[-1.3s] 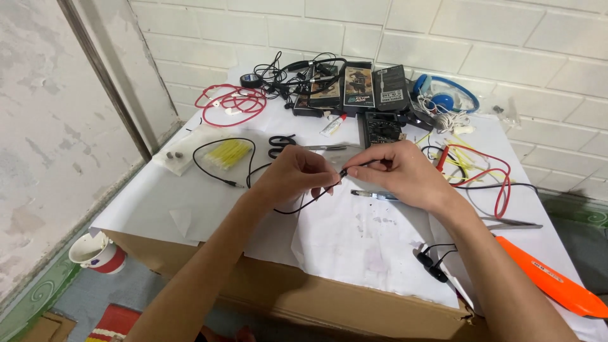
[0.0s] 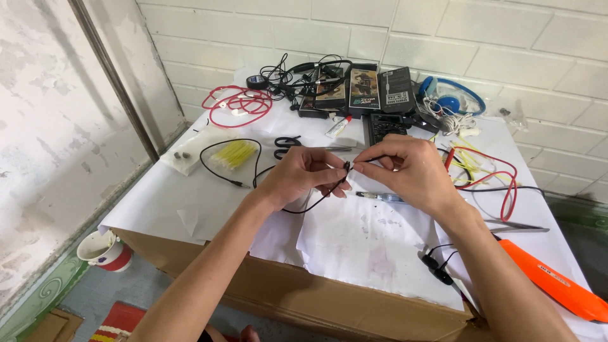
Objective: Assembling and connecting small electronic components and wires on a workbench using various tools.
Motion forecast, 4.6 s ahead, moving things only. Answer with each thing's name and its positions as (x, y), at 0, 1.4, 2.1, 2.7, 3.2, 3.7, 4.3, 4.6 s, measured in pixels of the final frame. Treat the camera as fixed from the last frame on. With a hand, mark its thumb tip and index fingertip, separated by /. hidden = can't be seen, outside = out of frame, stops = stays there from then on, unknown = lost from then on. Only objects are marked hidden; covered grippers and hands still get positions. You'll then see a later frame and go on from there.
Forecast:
black earphone cable: (347, 168) (350, 175) (349, 174) (348, 179) (348, 172) (354, 160) (366, 154) (361, 164)
small black plastic remote casing: (347, 166) (351, 174) (350, 173) (349, 178) (351, 169) (355, 159) (366, 154) (361, 164)
left hand: (341, 177)/(346, 171) (344, 186)/(349, 180) (341, 184)/(346, 179) (345, 187)/(349, 179) (344, 184)/(347, 172) (349, 169)/(349, 165) (360, 159)/(360, 158) (353, 166)/(355, 167)
right hand: (361, 170)/(359, 162) (362, 178)/(361, 171) (362, 170)/(358, 167) (356, 184)/(356, 179) (358, 170)/(360, 164) (360, 166)/(364, 160) (375, 156)/(370, 155) (372, 166)/(366, 165)

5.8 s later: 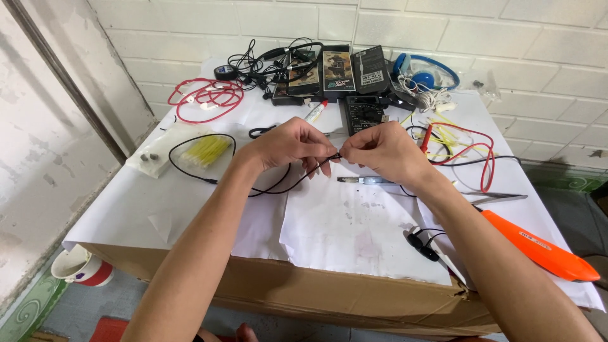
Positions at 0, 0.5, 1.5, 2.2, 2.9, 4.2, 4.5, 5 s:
small black plastic remote casing: (335, 156) (335, 149) (337, 143) (331, 147) (331, 148) (330, 150) stops
right hand: (347, 159)/(345, 156) (348, 154)/(344, 145) (346, 150)/(340, 136) (343, 148)/(341, 143) (344, 149)/(341, 147) (344, 153)/(338, 146) (344, 151)/(338, 143) (345, 151)/(341, 151)

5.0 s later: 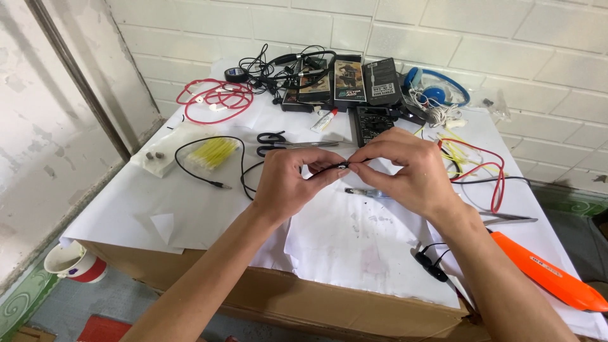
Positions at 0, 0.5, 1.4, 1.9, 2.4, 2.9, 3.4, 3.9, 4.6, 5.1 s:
black earphone cable: (344, 164) (343, 165) (350, 170) (352, 168) (358, 167) (355, 176) (352, 179) (343, 167) (346, 173) (347, 182)
small black plastic remote casing: (342, 166) (342, 169) (344, 173) (344, 174) (346, 176) (355, 230) stops
left hand: (341, 173)/(342, 162) (338, 177)/(342, 167) (337, 181)/(341, 169) (336, 182)/(341, 169) (334, 183)/(341, 169) (341, 176)/(352, 167) (340, 186)/(345, 173) (334, 169)/(334, 163) (337, 187)/(339, 159) (338, 191)/(336, 167)
right hand: (359, 165)/(355, 164) (356, 164)/(354, 161) (362, 173)/(359, 167) (370, 166)/(358, 166) (379, 160)/(364, 151) (367, 167)/(353, 151) (363, 173)/(351, 152) (362, 173)/(355, 165) (366, 171)/(354, 170) (355, 182)/(351, 175)

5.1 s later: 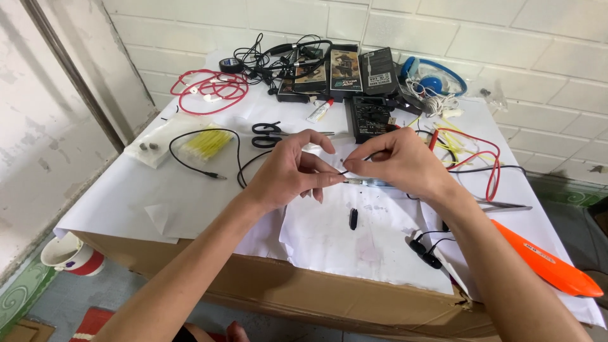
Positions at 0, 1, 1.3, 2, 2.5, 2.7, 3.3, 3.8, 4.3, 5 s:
black earphone cable: (345, 172) (347, 177) (347, 183) (349, 204) (350, 206) (349, 207) (352, 215) (351, 211) (360, 216) (353, 223)
left hand: (335, 181)/(334, 157) (332, 180)/(335, 162) (332, 186)/(339, 168) (341, 198)/(345, 194) (342, 200)/(345, 197) (342, 199)/(346, 196) (358, 226)/(340, 229) (361, 224)/(339, 223) (361, 226)/(355, 222) (343, 231)/(345, 233)
right hand: (352, 172)/(349, 165) (360, 172)/(355, 177) (356, 186)/(356, 184) (353, 216)/(361, 213) (348, 219)/(358, 212) (350, 219)/(357, 213) (351, 218)/(356, 212) (360, 213)/(363, 212) (363, 212)/(367, 205) (367, 221)/(371, 221)

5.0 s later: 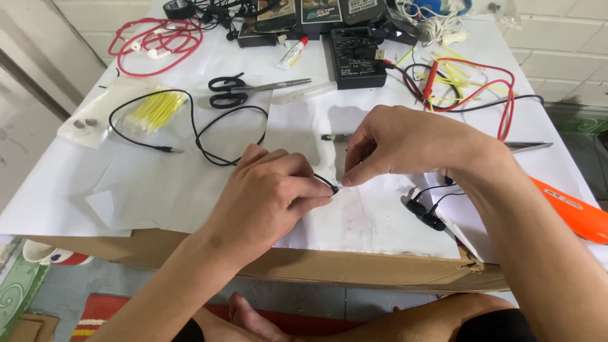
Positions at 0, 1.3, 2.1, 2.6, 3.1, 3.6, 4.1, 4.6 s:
black earphone cable: (334, 187) (322, 198) (310, 187) (305, 186) (314, 171) (323, 173) (325, 175) (326, 185)
small black plastic remote casing: (333, 190) (327, 199) (324, 199) (323, 201) (323, 201) (325, 180) (326, 178) (327, 186)
left hand: (323, 197)/(325, 199) (318, 214)/(319, 201) (329, 243)/(315, 211) (303, 206)/(296, 181) (301, 191)/(306, 167) (312, 180)/(330, 173) (315, 173)/(321, 171) (311, 185)/(313, 184)
right hand: (350, 183)/(356, 182) (326, 192)/(329, 192) (316, 192)/(321, 187) (312, 195)/(318, 187) (330, 216)/(310, 180) (344, 202)/(342, 192) (351, 200)/(341, 186) (357, 198)/(350, 187)

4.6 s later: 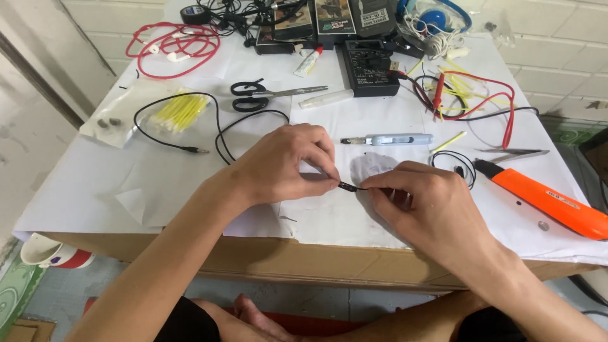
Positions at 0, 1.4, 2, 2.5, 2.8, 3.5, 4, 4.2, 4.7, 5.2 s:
black earphone cable: (347, 186) (344, 189) (348, 193) (349, 195) (348, 192) (343, 193) (335, 190) (335, 190) (340, 192) (341, 188)
small black plastic remote casing: (348, 187) (345, 190) (349, 192) (350, 195) (348, 192) (343, 193) (335, 190) (335, 190) (340, 192) hidden
left hand: (332, 186)/(335, 185) (299, 196)/(340, 190) (304, 197)/(333, 194) (317, 202)/(313, 202) (319, 200)/(305, 209) (335, 215)/(316, 207) (318, 232)/(293, 206) (323, 232)/(301, 201) (330, 225)/(326, 199) (345, 239)/(333, 186)
right hand: (377, 198)/(369, 188) (383, 205)/(366, 191) (389, 211)/(368, 191) (388, 211)/(372, 194) (381, 209)/(371, 192) (368, 216)/(355, 195) (365, 212)/(351, 189) (368, 213)/(351, 189) (372, 217)/(351, 191) (371, 218)/(344, 191)

